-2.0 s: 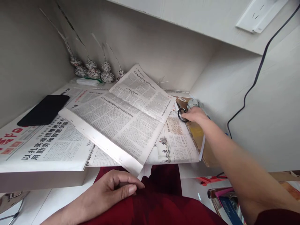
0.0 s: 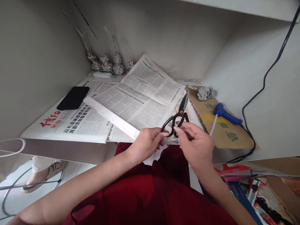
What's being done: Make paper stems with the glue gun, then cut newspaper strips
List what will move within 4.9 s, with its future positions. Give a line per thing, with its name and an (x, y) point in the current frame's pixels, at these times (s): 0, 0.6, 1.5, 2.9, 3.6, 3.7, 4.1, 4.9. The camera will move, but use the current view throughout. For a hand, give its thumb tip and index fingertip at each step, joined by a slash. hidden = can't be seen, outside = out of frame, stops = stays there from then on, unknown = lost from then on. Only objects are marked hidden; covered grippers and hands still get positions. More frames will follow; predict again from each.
black-handled scissors: (179, 117) (184, 117) (195, 118) (191, 130) (173, 124) (174, 125) (169, 120) (165, 119)
left hand: (169, 132)/(168, 140) (166, 136)/(161, 145) (145, 155)/(152, 153) (183, 142)/(179, 137) (163, 121)/(163, 132) (164, 122)/(163, 133) (157, 118)/(158, 130) (154, 119)/(158, 129)
right hand: (176, 128)/(177, 124) (179, 128)/(182, 126) (189, 122)/(188, 122) (181, 138)/(179, 130) (183, 134)/(179, 128) (178, 134)/(178, 134) (190, 124)/(186, 133) (165, 141)/(163, 145)

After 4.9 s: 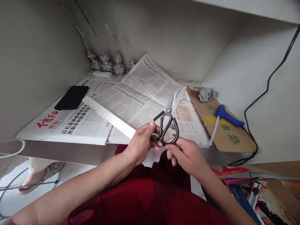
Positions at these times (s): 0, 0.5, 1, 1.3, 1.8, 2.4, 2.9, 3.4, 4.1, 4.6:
black-handled scissors: (167, 121) (164, 119) (164, 120) (163, 119) (163, 120) (163, 120) (163, 122) (170, 128) (171, 129) (172, 131)
left hand: (155, 121)/(160, 131) (153, 120)/(157, 130) (155, 121)/(158, 131) (154, 121)/(157, 131) (153, 120)/(157, 132) (155, 122)/(157, 133) (155, 123)/(157, 134) (160, 125)/(162, 136) (160, 126)/(166, 135) (160, 128)/(165, 138)
right hand: (166, 144)/(165, 148) (171, 143)/(167, 141) (173, 140)/(167, 140) (172, 142)/(169, 141) (168, 146)/(167, 145) (168, 146)/(168, 145) (168, 147)/(168, 147) (167, 143)/(168, 146) (172, 135)/(172, 137) (167, 141)/(166, 138)

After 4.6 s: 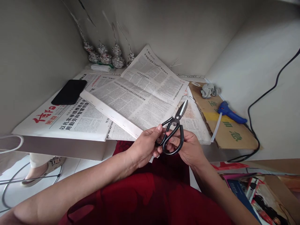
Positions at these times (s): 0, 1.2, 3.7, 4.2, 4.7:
black-handled scissors: (174, 128) (165, 113) (158, 127) (161, 140) (165, 153)
left hand: (162, 125)/(167, 135) (154, 117)/(160, 122) (144, 128)/(151, 133) (148, 136)/(155, 144) (150, 147)/(156, 158)
right hand: (169, 138)/(168, 135) (175, 159)/(175, 166) unknown

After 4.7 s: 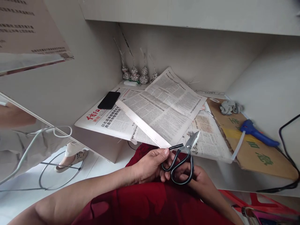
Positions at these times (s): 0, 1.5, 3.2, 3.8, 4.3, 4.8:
black-handled scissors: (183, 157) (184, 169) (170, 166) (170, 166) (179, 163) (177, 162)
right hand: (179, 176)/(177, 176) (177, 193)/(169, 179) (209, 194)/(210, 195) (237, 177)/(227, 181) (181, 184)/(175, 177) unknown

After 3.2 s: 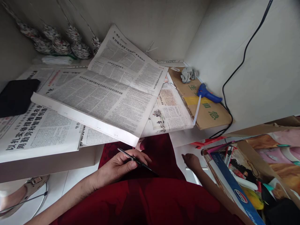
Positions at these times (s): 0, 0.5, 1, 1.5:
black-handled scissors: (137, 161) (137, 160) (146, 153) (141, 156)
left hand: (137, 163)/(146, 165) (138, 163)/(146, 165) (145, 157)/(156, 159) (137, 161)/(149, 147)
right hand: (181, 154)/(182, 153) (198, 135)/(191, 140) (151, 175)/(145, 167) unknown

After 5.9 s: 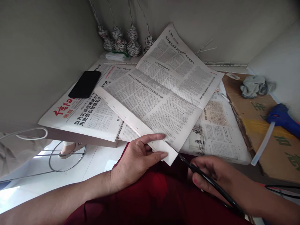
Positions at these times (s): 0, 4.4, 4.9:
black-handled scissors: (204, 176) (202, 165) (191, 165)
newspaper sheet with folded edge: (157, 91) (159, 102) (161, 104)
left hand: (167, 154)/(163, 136) (152, 142)/(151, 126) (156, 147)/(154, 128)
right hand: (189, 180)/(196, 183) (189, 158)/(197, 179) (176, 158)/(187, 178)

